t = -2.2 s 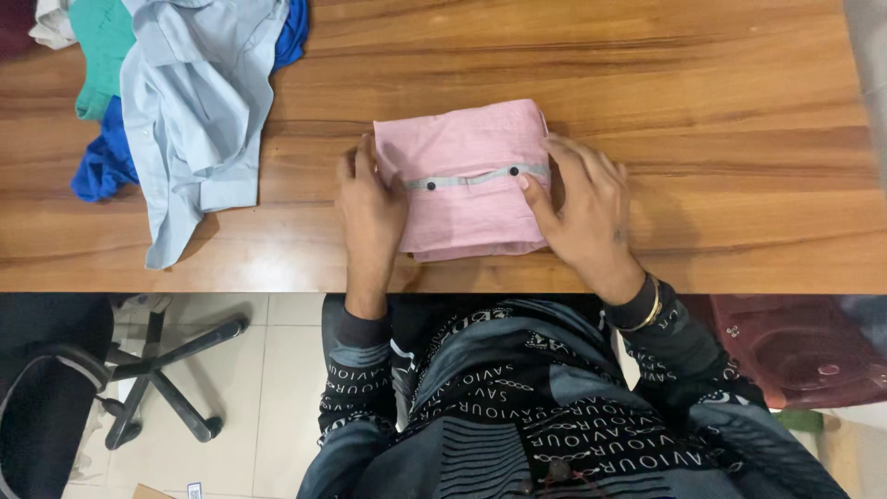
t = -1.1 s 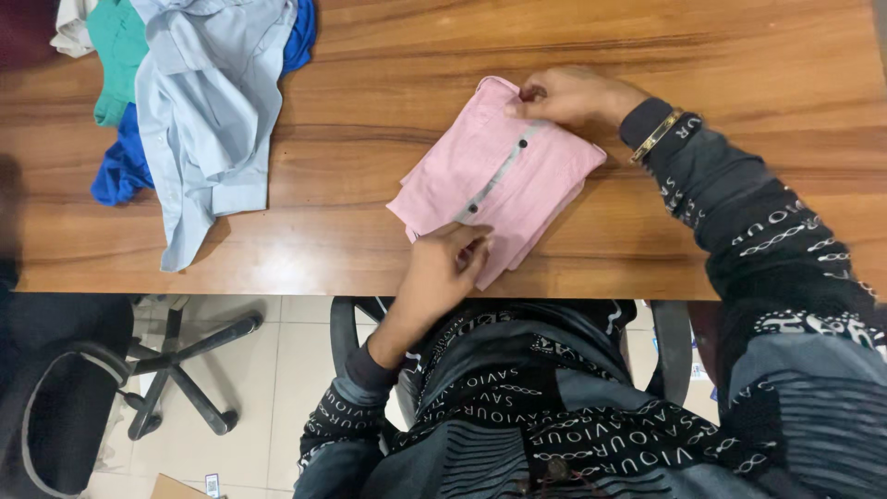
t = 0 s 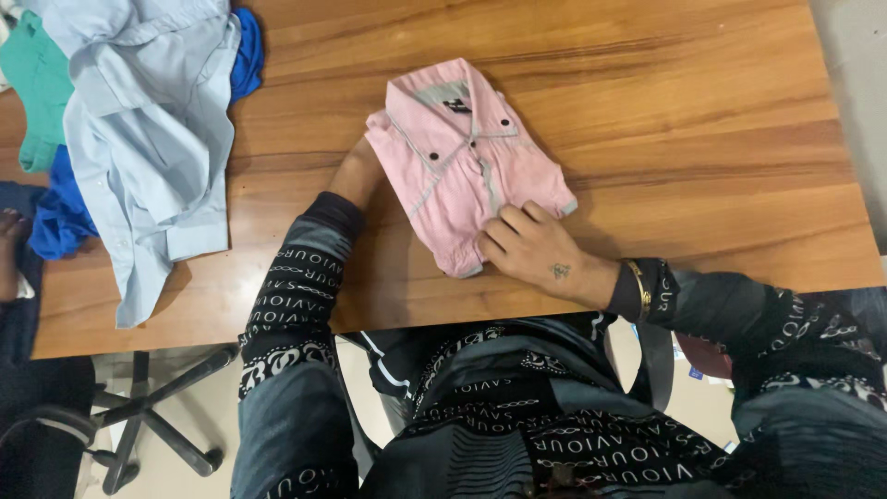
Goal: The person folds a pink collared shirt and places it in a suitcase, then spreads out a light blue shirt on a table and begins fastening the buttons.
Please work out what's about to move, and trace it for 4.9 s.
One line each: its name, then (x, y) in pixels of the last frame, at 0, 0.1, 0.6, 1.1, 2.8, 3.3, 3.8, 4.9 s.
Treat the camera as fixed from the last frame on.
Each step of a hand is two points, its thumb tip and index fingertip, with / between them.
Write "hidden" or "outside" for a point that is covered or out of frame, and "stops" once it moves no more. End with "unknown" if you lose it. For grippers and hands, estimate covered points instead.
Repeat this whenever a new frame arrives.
pink collared shirt: (468, 166) (471, 180) (479, 195) (482, 204) outside outside hidden hidden
left hand: (409, 140)/(410, 106) (388, 110)/(383, 77) (422, 185)/(403, 212) (448, 216)/(430, 197) outside outside outside (347, 127)/(346, 104)
right hand: (497, 254)/(487, 238) (496, 271)/(481, 253) (515, 176)/(550, 137) (510, 199)/(526, 182) outside outside unknown

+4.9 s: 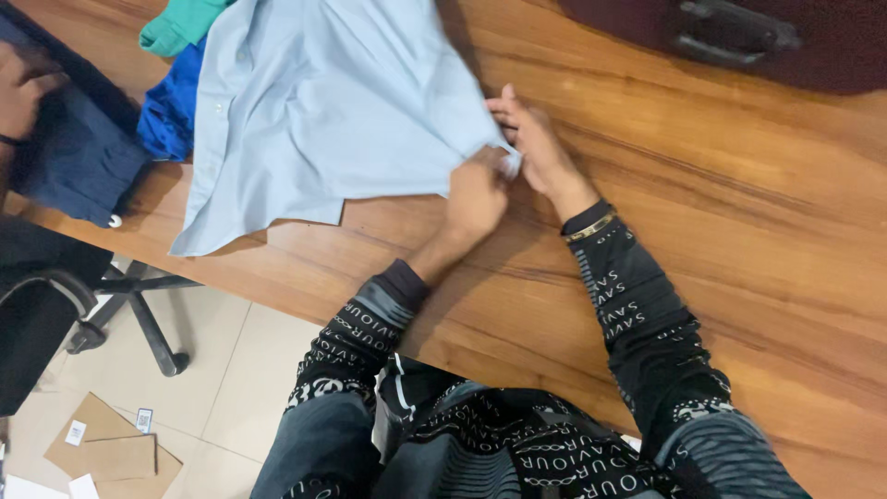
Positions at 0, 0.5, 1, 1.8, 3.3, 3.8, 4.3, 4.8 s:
light blue button-up shirt: (340, 111) (500, 194) (653, 274) (689, 251) (669, 287) (637, 271) (616, 260) (606, 260)
royal blue t-shirt: (172, 111) (172, 111) (172, 111) (311, 62) (349, 150) stops
left hand: (490, 174)/(500, 155) (675, 367)/(705, 339) (524, 192)/(542, 151) (468, 53)/(458, 4) (639, 129)/(655, 80) unknown
right hand: (501, 102)/(482, 110) (667, 222)/(688, 193) (837, 379)/(875, 384) (623, 226)/(634, 177) (709, 189)/(701, 128) unknown

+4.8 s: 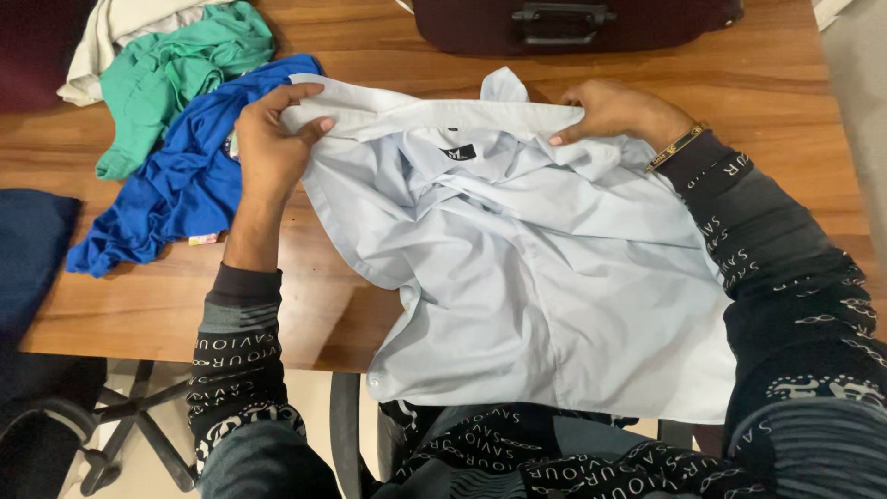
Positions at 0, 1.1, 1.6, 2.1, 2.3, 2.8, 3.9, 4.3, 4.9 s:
light blue button-up shirt: (520, 249) (568, 285) (518, 187) (541, 177) (547, 188) (542, 228) (540, 212) stops
left hand: (333, 125)/(318, 92) (233, 294)/(290, 262) outside outside outside (545, 119)/(535, 92) (539, 127)/(537, 118) (537, 131)/(538, 125) (537, 129)/(535, 125)
right hand: (554, 140)/(565, 108) (851, 251)/(761, 179) (717, 3)/outside (689, 17)/(710, 7) (693, 9)/(714, 1) (560, 113)/(560, 109) (551, 130)/(562, 118) (548, 133)/(558, 121) (543, 131)/(565, 123)

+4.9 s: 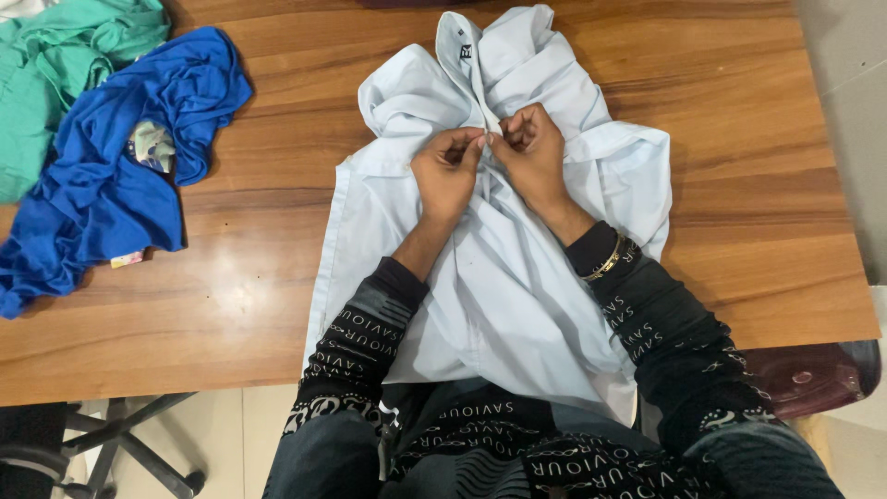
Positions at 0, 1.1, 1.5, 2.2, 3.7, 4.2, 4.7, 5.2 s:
right hand: (488, 136)/(511, 126) (504, 124)/(520, 131) (494, 130)/(505, 127) (494, 136)/(506, 131) (490, 135)/(504, 127) (481, 141)/(495, 127) (488, 142)/(502, 126) (494, 142)/(507, 125)

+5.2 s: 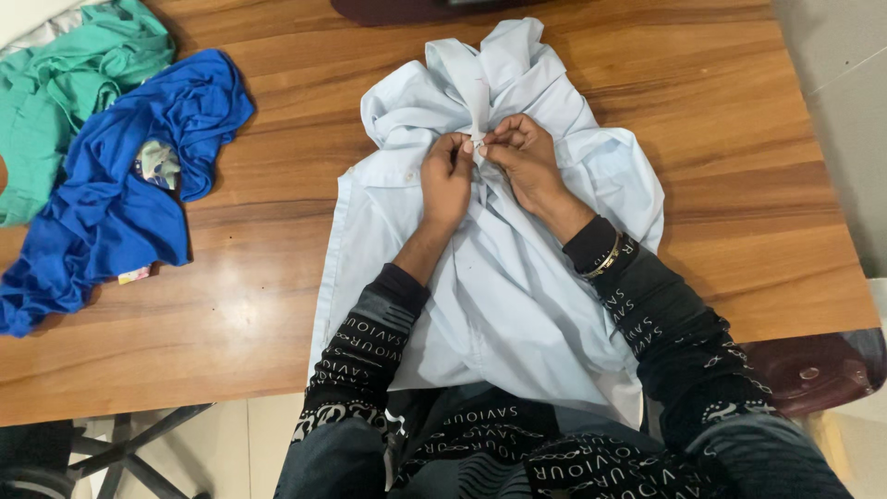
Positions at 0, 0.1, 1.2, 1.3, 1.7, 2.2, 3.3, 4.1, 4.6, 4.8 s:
right hand: (486, 149)/(499, 131) (486, 148)/(498, 131) (491, 145)/(495, 147) (494, 147)/(498, 150) (490, 158)/(491, 162) (489, 148)/(490, 149) (493, 147)/(491, 144) (487, 143)/(487, 142) stops

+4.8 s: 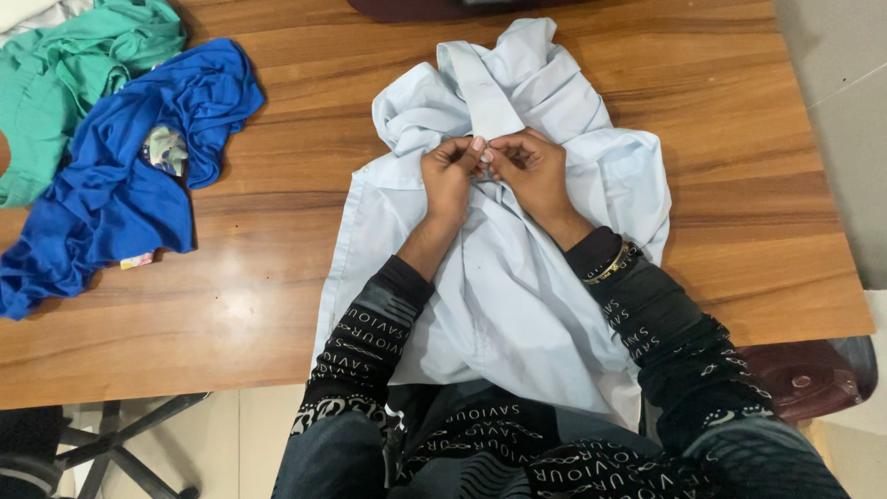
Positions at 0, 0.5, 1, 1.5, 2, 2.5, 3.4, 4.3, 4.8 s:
light blue button-up shirt: (499, 241) (496, 241) (497, 240) (498, 240) (493, 232) (488, 232) (489, 237) (496, 231) (486, 227)
left hand: (479, 139)/(487, 147) (476, 139)/(484, 147) (486, 143)/(489, 146) (490, 145)/(489, 147) (432, 150)/(441, 119) (418, 163)/(419, 130) (434, 159)/(429, 155) (466, 137)/(472, 139) (465, 128)/(464, 129)
right hand: (489, 152)/(491, 147) (497, 144)/(494, 142) (499, 139)/(496, 139) (500, 138)/(498, 138) (500, 157)/(504, 134) (515, 157)/(516, 132) (527, 158)/(527, 154) (485, 129)/(479, 131) (478, 130)/(470, 127)

